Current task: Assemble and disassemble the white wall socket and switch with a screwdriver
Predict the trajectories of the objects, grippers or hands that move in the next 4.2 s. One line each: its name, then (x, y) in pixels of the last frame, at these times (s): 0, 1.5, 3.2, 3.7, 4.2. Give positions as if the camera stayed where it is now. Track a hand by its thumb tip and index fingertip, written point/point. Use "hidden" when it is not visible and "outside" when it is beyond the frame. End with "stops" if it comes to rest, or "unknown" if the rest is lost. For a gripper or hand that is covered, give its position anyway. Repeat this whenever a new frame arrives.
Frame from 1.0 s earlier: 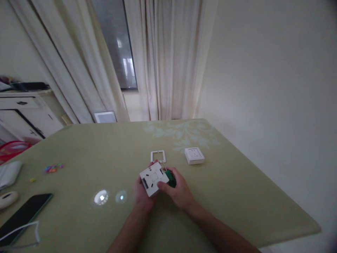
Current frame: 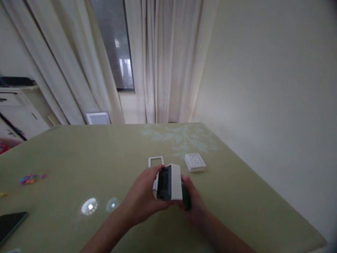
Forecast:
green-handled screwdriver: (185, 191) (173, 197) (171, 208) (170, 209) (176, 190)
white switch box with dark mechanism: (168, 183) (153, 212) (153, 227) stops
left hand: (173, 199)/(168, 169) (155, 233)/(149, 192) outside/(157, 213) (158, 247)/(158, 210) (125, 186)/(128, 184)
right hand: (184, 175)/(171, 177) (164, 234)/(162, 186) (164, 252)/(156, 202) outside/(156, 204) (169, 198)/(167, 189)

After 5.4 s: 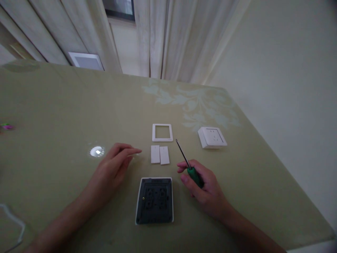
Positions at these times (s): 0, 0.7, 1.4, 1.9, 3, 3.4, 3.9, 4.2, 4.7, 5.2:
left hand: (131, 156)/(140, 153) (115, 173)/(119, 174) (160, 191)/(167, 197) (170, 196)/(172, 204) (168, 202)/(168, 214) (166, 200)/(168, 212) (169, 202)/(173, 204) (166, 197)/(167, 208) (162, 197)/(168, 199) (162, 189)/(166, 197)

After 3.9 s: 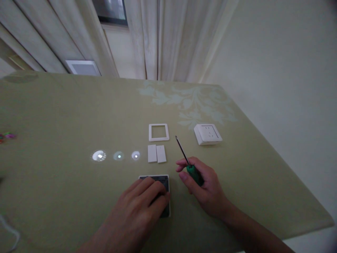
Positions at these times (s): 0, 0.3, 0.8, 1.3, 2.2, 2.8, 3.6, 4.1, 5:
green-handled screwdriver: (191, 169) (191, 168) (190, 165) (191, 166) (195, 160) (191, 158) (168, 185) (168, 183) (144, 196)
white switch box with dark mechanism: (157, 195) (157, 195) (157, 195) (157, 195) (153, 194) (147, 201) stops
left hand: (166, 199)/(170, 200) (164, 194)/(165, 204) (161, 194)/(166, 196) (160, 187)/(164, 195) (165, 176)/(167, 173) (152, 176)/(157, 173) (154, 176)/(159, 174) stops
right hand: (181, 173)/(177, 166) (180, 171)/(177, 164) (179, 169)/(177, 162) (180, 169)/(177, 163) (198, 165)/(185, 148) (192, 143)/(223, 126) (171, 175)/(167, 165) (173, 170)/(172, 164) (159, 213)/(140, 190)

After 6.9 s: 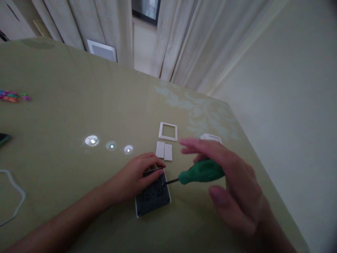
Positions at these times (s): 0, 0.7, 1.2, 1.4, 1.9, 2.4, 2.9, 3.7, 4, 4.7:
green-handled screwdriver: (189, 176) (186, 175) (187, 187) (186, 184) (186, 184) (188, 186) (186, 191) (219, 151) (202, 141) (195, 145)
white switch box with dark mechanism: (153, 191) (152, 192) (153, 191) (152, 191) (153, 192) (153, 192) (152, 191) (156, 188) (172, 190) (172, 190)
white switch rocker: (160, 150) (160, 150) (160, 150) (160, 150) (160, 150) (160, 150) (160, 150) (160, 150) (164, 151) (168, 186)
left hand: (163, 170)/(167, 172) (163, 170)/(166, 171) (163, 170)/(166, 171) (163, 170)/(166, 171) (163, 169)/(165, 173) (164, 169)/(166, 169) (164, 169)/(165, 170) (167, 164)/(164, 170) (175, 152)/(174, 153) (163, 194)/(172, 179)
right hand: (205, 192)/(189, 150) (197, 189)/(186, 157) (191, 206)/(189, 166) (198, 190)/(186, 164) (190, 200)/(188, 169) (188, 208)/(190, 172) (187, 215)/(191, 183) (227, 153)/(248, 152) (203, 150)/(206, 157) (174, 156)/(171, 149)

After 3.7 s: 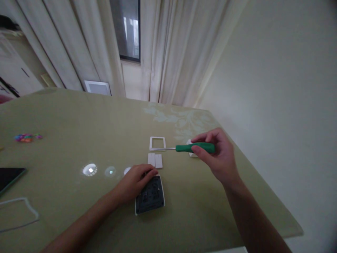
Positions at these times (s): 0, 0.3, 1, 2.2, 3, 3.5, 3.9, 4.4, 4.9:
white switch box with dark mechanism: (150, 195) (164, 193) (164, 193) (164, 193) (164, 193) (164, 193) (164, 193) (164, 193) (161, 188)
white switch rocker: (151, 160) (154, 161) (159, 189) (158, 195) (159, 194) (160, 194) (158, 193) (159, 193) (155, 188)
white switch rocker: (158, 161) (158, 161) (158, 161) (161, 163) (161, 163) (162, 163) (164, 164) (171, 163) (168, 188)
left hand: (157, 171)/(157, 178) (162, 159)/(163, 161) (155, 197)/(161, 182) (153, 202)/(161, 194) (157, 201)/(163, 194) (157, 199)/(165, 197) (144, 203)/(163, 198) (152, 202)/(164, 200) (152, 196)/(156, 189)
right hand: (190, 149)/(204, 146) (187, 154)/(190, 159) (165, 165)/(162, 159) (161, 171)/(161, 163) (161, 171)/(159, 161) (161, 171)/(159, 161) (161, 173)/(161, 163) (168, 168)/(168, 157) (167, 203)/(164, 188)

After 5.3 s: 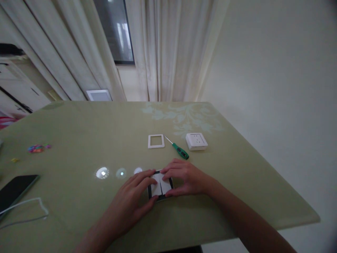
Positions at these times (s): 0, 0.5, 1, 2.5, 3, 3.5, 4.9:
green-handled screwdriver: (175, 146) (175, 146) (175, 146) (174, 144) (175, 145) (219, 128) (212, 133)
white switch box with dark mechanism: (160, 185) (160, 184) (160, 184) (156, 177) (157, 176) (176, 150) (178, 145)
white switch rocker: (156, 185) (157, 185) (156, 183) (152, 177) (153, 176) (173, 149) (175, 142)
white switch rocker: (165, 184) (165, 183) (164, 182) (160, 175) (161, 175) (179, 149) (181, 142)
white square switch frame: (156, 141) (156, 141) (156, 141) (156, 176) (158, 175) (177, 148) (178, 141)
left hand: (152, 193)/(157, 186) (152, 194)/(156, 184) (155, 191)/(156, 185) (155, 190)/(161, 166) (152, 189)/(166, 168) (177, 157)/(181, 146) (171, 150)/(174, 145)
right hand: (166, 198)/(163, 183) (164, 197)/(163, 186) (162, 196)/(164, 187) (173, 158)/(172, 147) (181, 151)/(173, 148) (218, 127)/(216, 131) (211, 134)/(210, 136)

